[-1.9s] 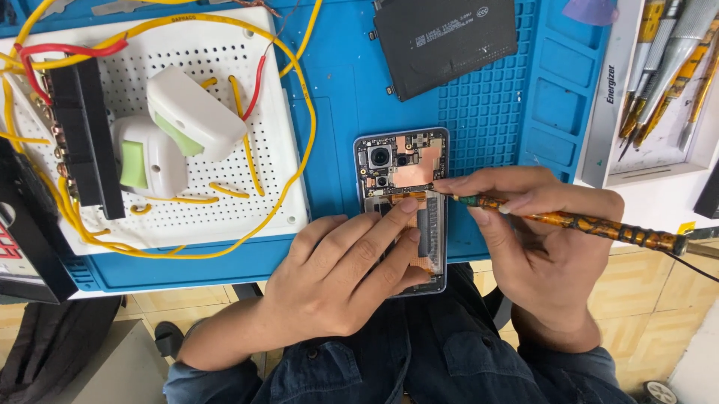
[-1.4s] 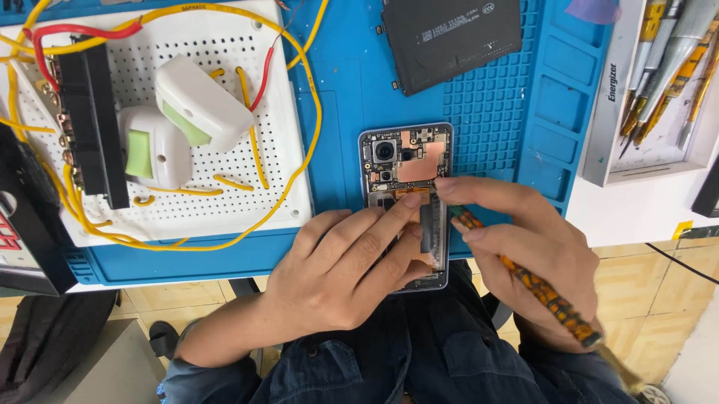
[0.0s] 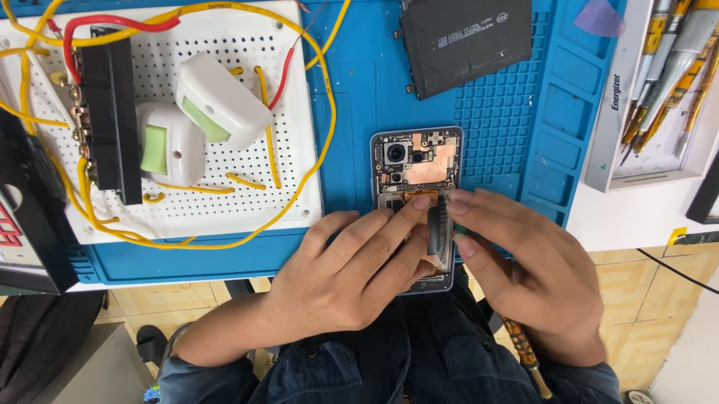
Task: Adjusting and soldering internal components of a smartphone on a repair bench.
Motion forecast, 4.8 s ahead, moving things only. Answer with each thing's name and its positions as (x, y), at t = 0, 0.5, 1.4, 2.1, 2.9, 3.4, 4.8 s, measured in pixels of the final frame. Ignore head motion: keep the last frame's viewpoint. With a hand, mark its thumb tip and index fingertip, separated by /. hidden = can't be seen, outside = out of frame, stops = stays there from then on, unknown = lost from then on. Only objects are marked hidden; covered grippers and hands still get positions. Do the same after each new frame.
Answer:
orange and black patterned precision tool with green collar: (498, 299) (474, 285) (481, 286) (533, 283) (526, 282) (487, 307) (638, 237)
left hand: (437, 265)/(427, 224) (437, 260)/(435, 227) (430, 183)/(441, 164) (432, 287)/(420, 194) (431, 282)/(418, 197) (432, 282)/(412, 198) (445, 286)/(427, 242)
right hand: (461, 243)/(460, 210) (450, 238)/(449, 212) (450, 238)/(452, 219) (469, 255)/(452, 233) (456, 248)/(449, 229) (449, 257)/(435, 229) (533, 203)/(598, 174)

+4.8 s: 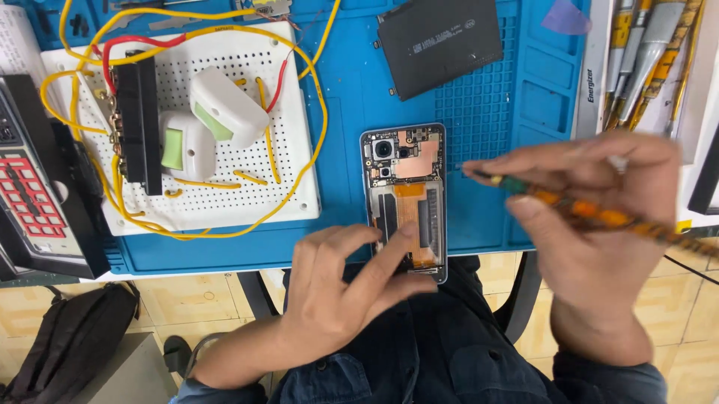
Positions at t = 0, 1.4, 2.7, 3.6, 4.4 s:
opened smartphone with exposed circuit board: (404, 204) (417, 226) (415, 206) stops
orange and black patterned precision tool with green collar: (601, 214) outside (614, 183) (588, 189) (587, 142)
left hand: (434, 276)/(410, 230) (394, 263)/(442, 209) (394, 248)/(425, 200) (397, 240)/(428, 200) (401, 241)/(428, 197)
right hand: (507, 190)/(559, 156) (611, 152)/(642, 122) (507, 182)/(502, 179) (502, 185)/(494, 173) (497, 175)/(501, 149)

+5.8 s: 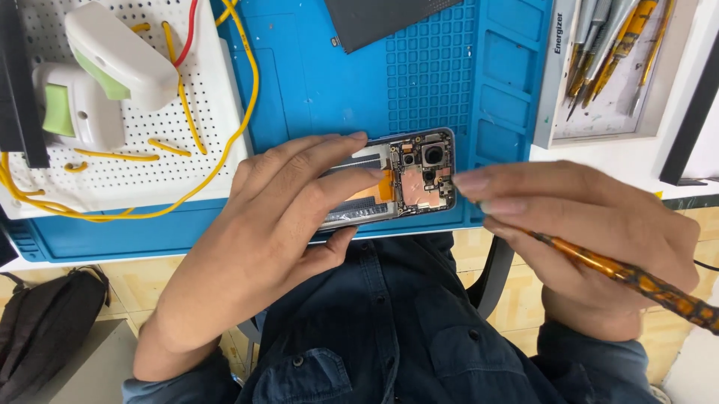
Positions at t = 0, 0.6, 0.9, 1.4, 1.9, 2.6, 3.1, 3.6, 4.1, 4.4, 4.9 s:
orange and black patterned precision tool with green collar: (601, 265) (607, 159) (591, 113) (549, 152) (512, 203) (521, 150) (628, 218) (527, 296) (534, 280) (512, 280) (521, 235)
left hand: (351, 224)/(370, 175) (364, 224)/(374, 184) (361, 223)/(368, 193) (353, 220)/(360, 192) (355, 229)/(363, 193) (355, 225)/(361, 194) (373, 218)/(389, 163) (402, 233)/(385, 182) (411, 250)/(377, 194) (403, 239)/(378, 193) (401, 234)/(378, 190)
right hand: (482, 235)/(486, 203) (512, 158)/(505, 138) (478, 139)/(461, 115) (443, 165)/(417, 144) (444, 192)/(402, 162) (431, 170)/(405, 130) (526, 197)/(526, 181) (448, 247)/(453, 231) (453, 240)/(455, 217) (465, 249)/(465, 234) (479, 237)/(458, 200)

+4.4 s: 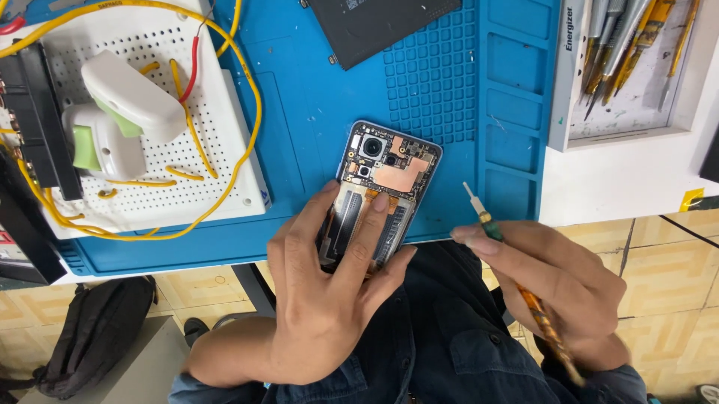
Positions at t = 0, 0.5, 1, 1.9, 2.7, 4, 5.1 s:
opened smartphone with exposed circuit board: (377, 203) (380, 202) (376, 202) (371, 203) (322, 176) (318, 170) (320, 170)
orange and black patterned precision tool with green collar: (524, 290) (536, 241) (542, 236) (533, 235) (490, 168) (483, 170) (480, 135)
left hand: (412, 247)/(382, 203) (408, 242)/(381, 200) (403, 240)/(375, 198) (399, 236)/(372, 199) (363, 192)/(326, 163) stops
right hand: (475, 256)/(473, 242) (492, 242)/(466, 205) (506, 225)/(451, 200) (493, 218)/(442, 191) (459, 147)/(390, 132) (474, 155)/(386, 129) (472, 131)/(386, 129)

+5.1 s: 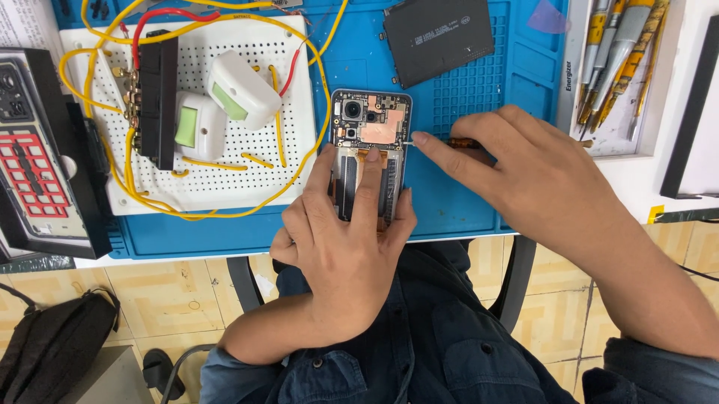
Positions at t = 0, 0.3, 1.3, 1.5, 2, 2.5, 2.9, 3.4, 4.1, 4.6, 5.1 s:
opened smartphone with exposed circuit board: (370, 163) (369, 163) (376, 163) (390, 171) (402, 176) (396, 178) stops
orange and black patterned precision tool with green collar: (499, 144) (495, 144) (564, 193) (608, 293) (585, 171) (559, 205) (554, 210) (511, 268) (530, 249) (514, 269) (477, 278)
left hand: (404, 183)/(375, 153) (403, 183)/(375, 154) (407, 191)/(382, 158) (406, 209)/(400, 169) (409, 209)/(436, 167) (417, 215)/(416, 179) stops
right hand: (489, 143)/(425, 134) (481, 142)/(422, 133) (559, 194)/(539, 183) (595, 246)/(598, 231) (494, 178)/(488, 161) (459, 205)/(473, 181) (458, 204)/(470, 184) (436, 228)/(453, 202) (443, 224)/(462, 201) (436, 223)/(454, 201) (430, 219)/(440, 203)

